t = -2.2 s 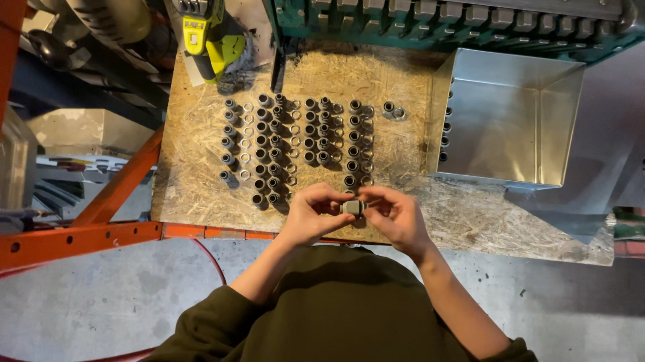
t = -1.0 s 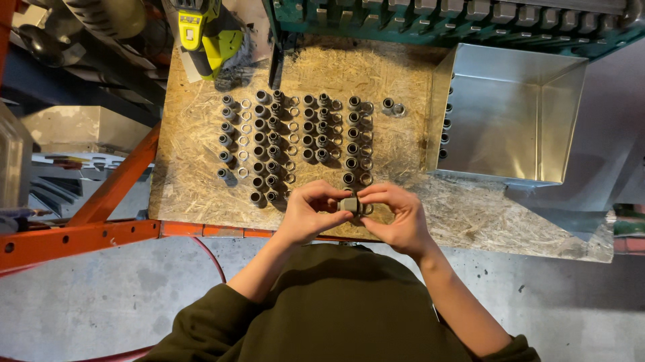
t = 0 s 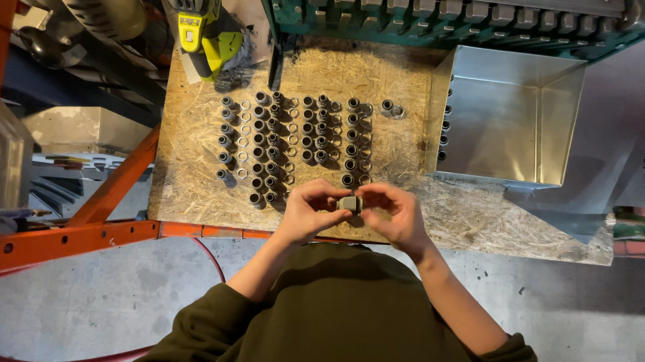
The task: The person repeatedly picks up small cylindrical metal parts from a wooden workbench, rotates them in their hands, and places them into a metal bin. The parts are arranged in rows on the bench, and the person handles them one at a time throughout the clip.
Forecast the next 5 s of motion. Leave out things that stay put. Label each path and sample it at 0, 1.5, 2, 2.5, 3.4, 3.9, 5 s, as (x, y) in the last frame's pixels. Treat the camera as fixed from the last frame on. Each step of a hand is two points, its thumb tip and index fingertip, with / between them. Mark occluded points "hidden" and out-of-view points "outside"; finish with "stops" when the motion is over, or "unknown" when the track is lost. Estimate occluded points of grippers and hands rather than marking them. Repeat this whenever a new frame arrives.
grey metal cylindrical fitting: (349, 203) (362, 206) (363, 206) (364, 205) (361, 172) (381, 127) (383, 122)
thin metal lock ring: (361, 203) (375, 207) (376, 207) (378, 206) (404, 179) (394, 134) (395, 126)
left hand: (351, 215)/(345, 190) (365, 218)/(362, 192) (367, 218)/(363, 193) (369, 218)/(365, 192) (372, 183)/(371, 162) (380, 137)/(377, 112) (386, 142)/(375, 109)
right hand: (352, 221)/(358, 194) (375, 209)/(374, 200) (376, 215)/(377, 197) (370, 221)/(380, 190) (392, 183)/(399, 171) (404, 140)/(399, 135) (444, 137)/(446, 126)

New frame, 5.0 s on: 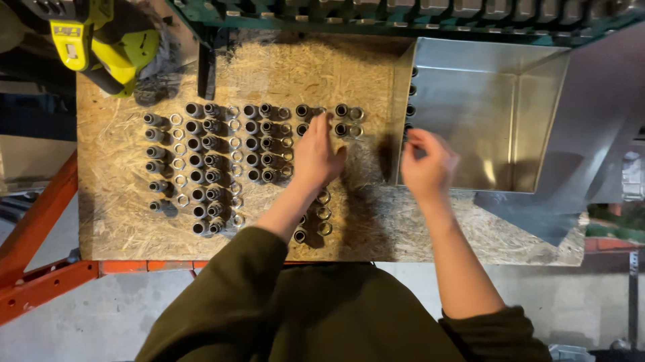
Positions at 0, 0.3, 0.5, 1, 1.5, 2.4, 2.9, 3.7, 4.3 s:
grey metal cylindrical fitting: (405, 169) (405, 169) (406, 166) (406, 165) (418, 172) (299, 228) (289, 239) (282, 261) (287, 261)
thin metal lock ring: hidden hidden hidden hidden hidden (320, 214) (313, 220) (309, 237) (310, 239)
left hand: (344, 153)/(329, 117) (339, 198)/(338, 174) (335, 213)/(331, 189) (317, 221)/(314, 199) (317, 228)/(318, 208) (319, 218)/(311, 193) (305, 227)/(298, 200) (305, 252)/(300, 223) (308, 254)/(303, 225)
right hand: (408, 147)/(409, 135) (398, 176)/(417, 161) (398, 173)/(413, 158) (408, 166)/(411, 156) (420, 171)/(427, 162) (332, 230)/(335, 200) (310, 233)/(311, 216) (303, 247)/(305, 231) (306, 246)/(306, 232)

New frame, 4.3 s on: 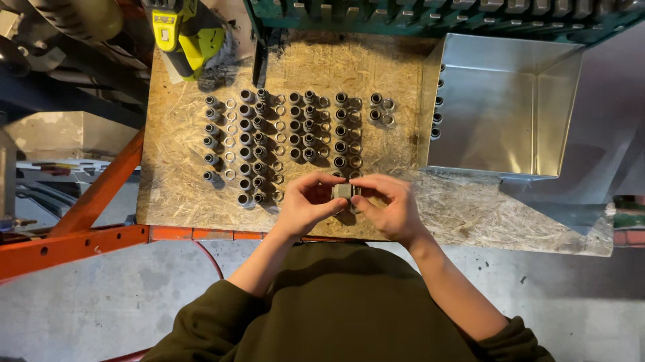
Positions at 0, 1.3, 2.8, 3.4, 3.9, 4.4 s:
right hand: (351, 195)/(352, 182) (348, 199)/(349, 187) (347, 204)/(351, 187) (348, 211)/(354, 180) (358, 203)/(362, 192) (355, 211)/(358, 181)

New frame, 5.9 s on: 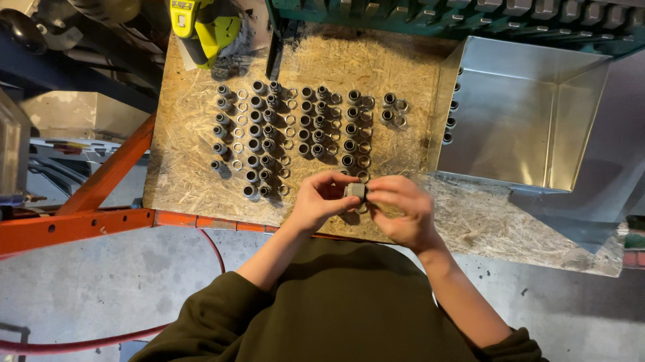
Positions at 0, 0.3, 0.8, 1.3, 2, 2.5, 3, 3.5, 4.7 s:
grey metal cylindrical fitting: (356, 191) (352, 184) (380, 141) (383, 133) stops
thin metal lock ring: (368, 192) (385, 185) (399, 145) (397, 139) stops
grey metal cylindrical fitting: (446, 139) (446, 139) (446, 139) (446, 139) (443, 140) (451, 151) (359, 187) (340, 194) (334, 197)
thin metal lock ring: hidden hidden hidden hidden hidden hidden (372, 189) (356, 197) (351, 199)
left hand: (361, 201)/(357, 179) (356, 193)/(351, 171) (382, 152)/(377, 136) (385, 146)/(376, 128) (384, 193)/(383, 177) (374, 191)/(373, 175) (361, 199)/(358, 175) (345, 205)/(344, 184) (341, 209)/(339, 185)
right hand: (364, 205)/(365, 193) (375, 190)/(382, 179) (390, 148)/(401, 139) (390, 144)/(400, 131) (442, 157)/(453, 138) (435, 158)/(451, 149) (362, 197)/(373, 173) (347, 206)/(355, 189) (344, 212)/(352, 186)

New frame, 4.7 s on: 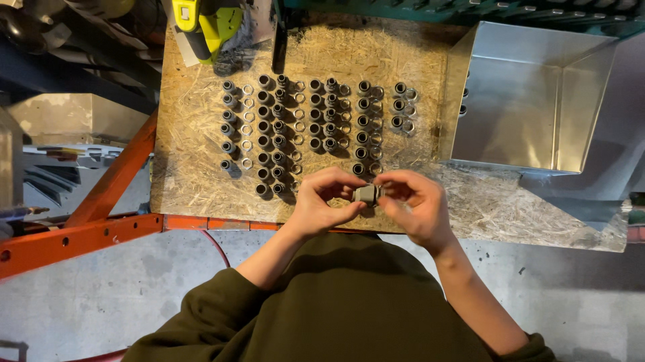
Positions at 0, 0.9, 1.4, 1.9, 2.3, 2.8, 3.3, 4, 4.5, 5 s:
left hand: (368, 205)/(364, 181) (367, 210)/(363, 185) (364, 206)/(358, 181) (365, 203)/(360, 179) (366, 203)/(361, 179) (369, 202)/(364, 178) (363, 187)/(362, 180) (366, 181)/(366, 184) stops
right hand: (371, 208)/(378, 181) (372, 202)/(372, 189) (365, 211)/(370, 182) (373, 198)/(372, 182) (372, 204)/(372, 183) (369, 210)/(375, 180) (380, 205)/(371, 207) (382, 203)/(374, 203) (388, 201)/(380, 196) (386, 205)/(378, 206)

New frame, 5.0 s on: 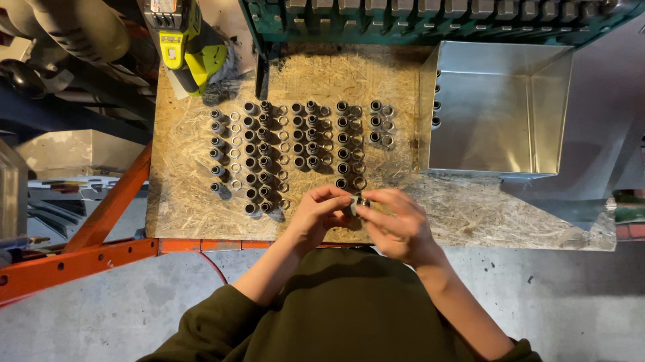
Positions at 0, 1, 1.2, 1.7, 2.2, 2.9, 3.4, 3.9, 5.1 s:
grey metal cylindrical fitting: (354, 206) (357, 208) (363, 192) (375, 156) stops
thin metal lock ring: (363, 205) (368, 208) (398, 190) (389, 160) stops
grey metal cylindrical fitting: (435, 122) (435, 122) (435, 122) (435, 122) (435, 122) (435, 123) (446, 150) (353, 205) (338, 213)
left hand: (350, 198)/(351, 197) (357, 200)/(357, 201) (367, 194)/(362, 185) (376, 166)/(371, 144) (377, 163)/(367, 141) (378, 171)/(365, 147) (361, 204)/(359, 188) (353, 218)/(347, 196) (341, 225)/(336, 205)
right hand: (366, 215)/(357, 216) (370, 217)/(366, 212) (384, 197)/(389, 187) (392, 167)/(394, 149) (392, 166)/(390, 152) (440, 142)/(447, 120) (432, 155)/(448, 139) (356, 220)/(358, 197) (343, 221)/(342, 206)

